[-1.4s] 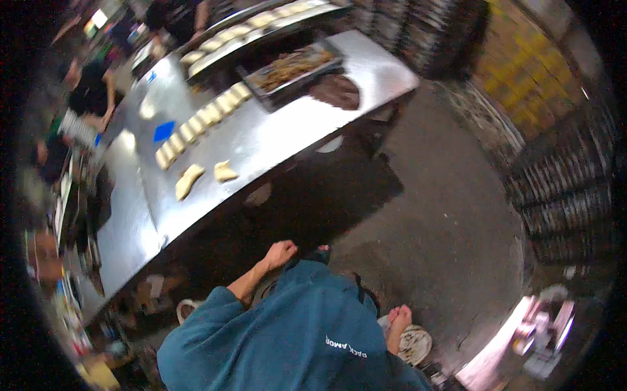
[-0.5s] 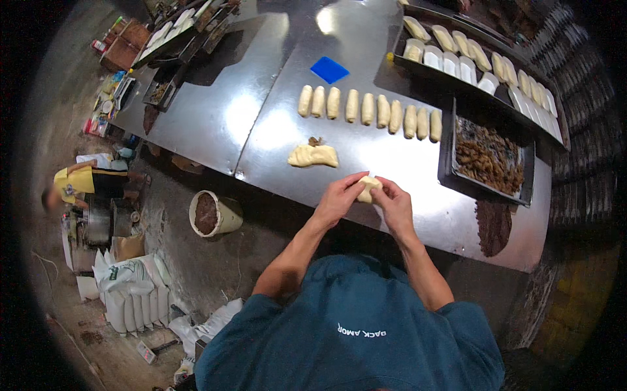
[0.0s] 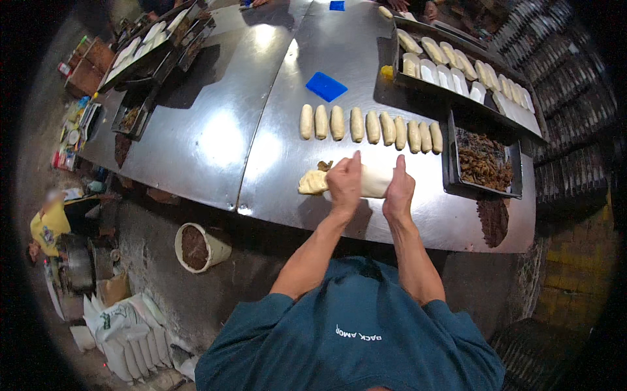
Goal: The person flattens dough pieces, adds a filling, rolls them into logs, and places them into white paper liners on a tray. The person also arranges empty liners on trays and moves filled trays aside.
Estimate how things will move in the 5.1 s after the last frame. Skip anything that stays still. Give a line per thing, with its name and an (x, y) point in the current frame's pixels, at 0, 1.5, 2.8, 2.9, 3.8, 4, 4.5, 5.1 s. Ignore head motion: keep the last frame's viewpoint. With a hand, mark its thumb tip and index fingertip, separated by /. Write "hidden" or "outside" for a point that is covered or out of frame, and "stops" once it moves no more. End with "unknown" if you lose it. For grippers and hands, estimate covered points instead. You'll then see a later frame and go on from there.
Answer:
small dough piece: (373, 182) (389, 189) stops
left hand: (366, 157)/(361, 176) (397, 203)/(393, 175) (369, 225)/(372, 209) (371, 222)/(375, 207) (380, 220)/(380, 201) (309, 187)/(306, 177) (342, 162)/(342, 152) (315, 181)/(310, 171)
right hand: (404, 157)/(383, 167) (497, 223)/(498, 219) (466, 157)/(465, 150) (468, 148)/(468, 145) (463, 137)/(462, 134) (463, 142)/(460, 138) (397, 178)/(391, 168) (335, 185)/(340, 173)

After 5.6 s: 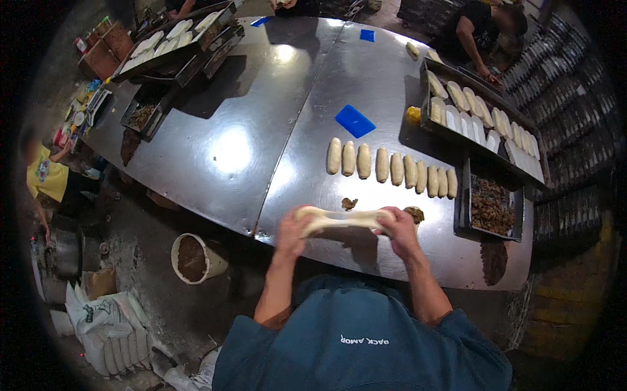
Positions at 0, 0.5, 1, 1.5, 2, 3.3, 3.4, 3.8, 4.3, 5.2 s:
small dough piece: (415, 222) (415, 222) (415, 222) (408, 233) (405, 233) (404, 247) (402, 248) (394, 238) (401, 245) (313, 154)
larger dough piece: (338, 220) (286, 214) (287, 217) (287, 217) (287, 217) (287, 217) (287, 217) (287, 217) (287, 218) (353, 227)
small lump of dough: hidden (365, 130) (344, 74) stops
left hand: (311, 217)/(309, 205) (308, 226)/(303, 218) (369, 214)/(368, 201) (403, 221)/(406, 211) (404, 213)/(404, 208) (388, 265)/(394, 259) (385, 268)/(392, 264) (384, 250)/(386, 240) (287, 215)/(275, 201) (320, 194)/(320, 198)
right hand: (379, 218)/(378, 210) (367, 126)/(372, 118) (428, 220)/(433, 209) (413, 221)/(415, 212) (413, 217)/(413, 209) (404, 264)/(405, 253) (403, 261)/(400, 255) (395, 235)/(400, 223) (397, 250)/(396, 241) (334, 193)/(329, 196)

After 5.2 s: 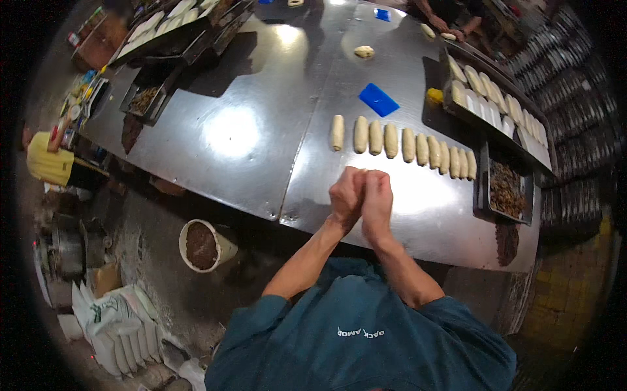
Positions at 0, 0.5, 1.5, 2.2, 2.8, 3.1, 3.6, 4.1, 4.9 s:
larger dough piece: (382, 205) (423, 209) (414, 204) (409, 204) (414, 209) stops
small chunk of brown filling: (378, 180) (378, 180) (373, 184) (466, 213) (466, 213) (466, 213) (463, 213) hidden hidden
dab of dark brown paste: hidden hidden hidden hidden (500, 217) (420, 191) stops
left hand: (355, 171)/(353, 176) (411, 192)/(412, 203) (405, 248)/(407, 227) (416, 220)/(414, 192) (410, 254)/(419, 228) (403, 267)/(421, 248) (377, 228)/(381, 213) (362, 214)/(363, 198) (406, 236)/(411, 216)
right hand: (370, 170)/(363, 173) (466, 184)/(448, 198) (375, 191)/(369, 183) (509, 245)/(512, 240) (499, 222)/(497, 216) (420, 196)/(420, 188) (461, 218)/(461, 212) (491, 194)/(492, 186) (503, 184)/(503, 186)

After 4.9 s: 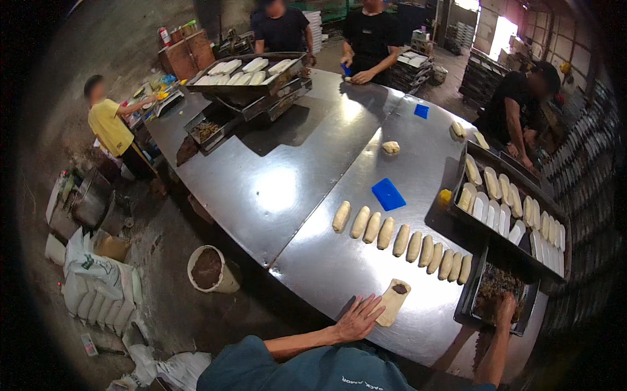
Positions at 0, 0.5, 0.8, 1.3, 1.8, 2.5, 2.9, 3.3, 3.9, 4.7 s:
larger dough piece: (392, 302) (392, 302) (392, 302) (392, 302) (386, 306) (387, 304) (393, 296) (387, 307) (379, 320) (377, 320)
left hand: (374, 323)/(383, 306) (383, 339)/(393, 319) (380, 342)/(391, 322) (370, 301)/(375, 291) (394, 291)/(400, 282) (393, 284)/(400, 277) (375, 303)/(385, 296) (367, 319)/(376, 316) (355, 334)/(360, 332) (350, 313)/(354, 304)
right hand: (501, 292)/(502, 294) (518, 293)/(518, 292) (509, 289)/(511, 282) (397, 290)/(400, 279) (402, 292)/(404, 283) (401, 293)/(403, 279) (393, 309)/(398, 298) (383, 326)/(388, 313) (380, 327)/(383, 319) (380, 328)/(382, 313)

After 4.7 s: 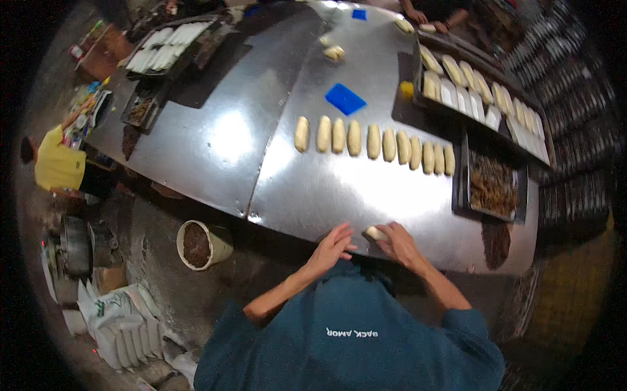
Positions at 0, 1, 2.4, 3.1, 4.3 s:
larger dough piece: (376, 234) (283, 130) (298, 129) stops
blue plastic dough scraper: (345, 99) (345, 99) (340, 97) (462, 156) (434, 138)
left hand: (346, 235)/(347, 224) (287, 145)/(290, 134) (246, 195)/(249, 187) (305, 214)/(298, 196) (304, 212)/(296, 194)
right hand: (381, 241)/(378, 225) (304, 135)/(305, 125) (346, 111)/(348, 91) (463, 163)/(466, 157) (440, 144)/(443, 137)

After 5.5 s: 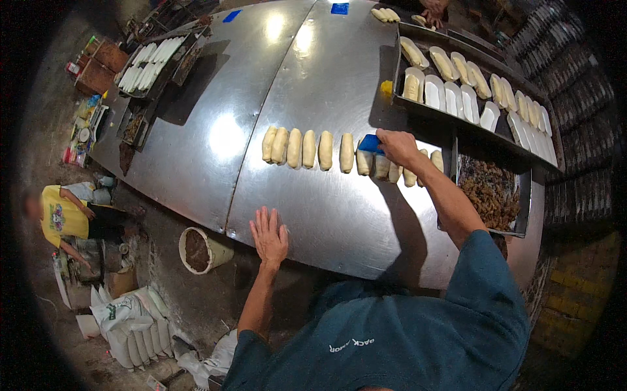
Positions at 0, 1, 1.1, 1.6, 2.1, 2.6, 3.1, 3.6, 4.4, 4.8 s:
blue plastic dough scraper: (371, 145) (326, 142) (327, 145) (326, 124) (294, 138) (298, 127) (264, 130) (266, 131) (280, 119) (306, 102)
left hand: (283, 227)/(273, 210) (288, 229)/(278, 211) (289, 231)/(279, 212) (292, 232)/(280, 213) (285, 232)/(273, 213) (235, 217)/(221, 204) stops
right hand: (382, 142)/(385, 136) (339, 143)/(342, 142) (338, 140)/(343, 138) (332, 123)/(339, 118) (305, 144)/(306, 141) (307, 128)/(310, 124) (279, 133)/(280, 129) (276, 131)/(278, 130) (288, 117)/(292, 113) (312, 94)/(324, 89)

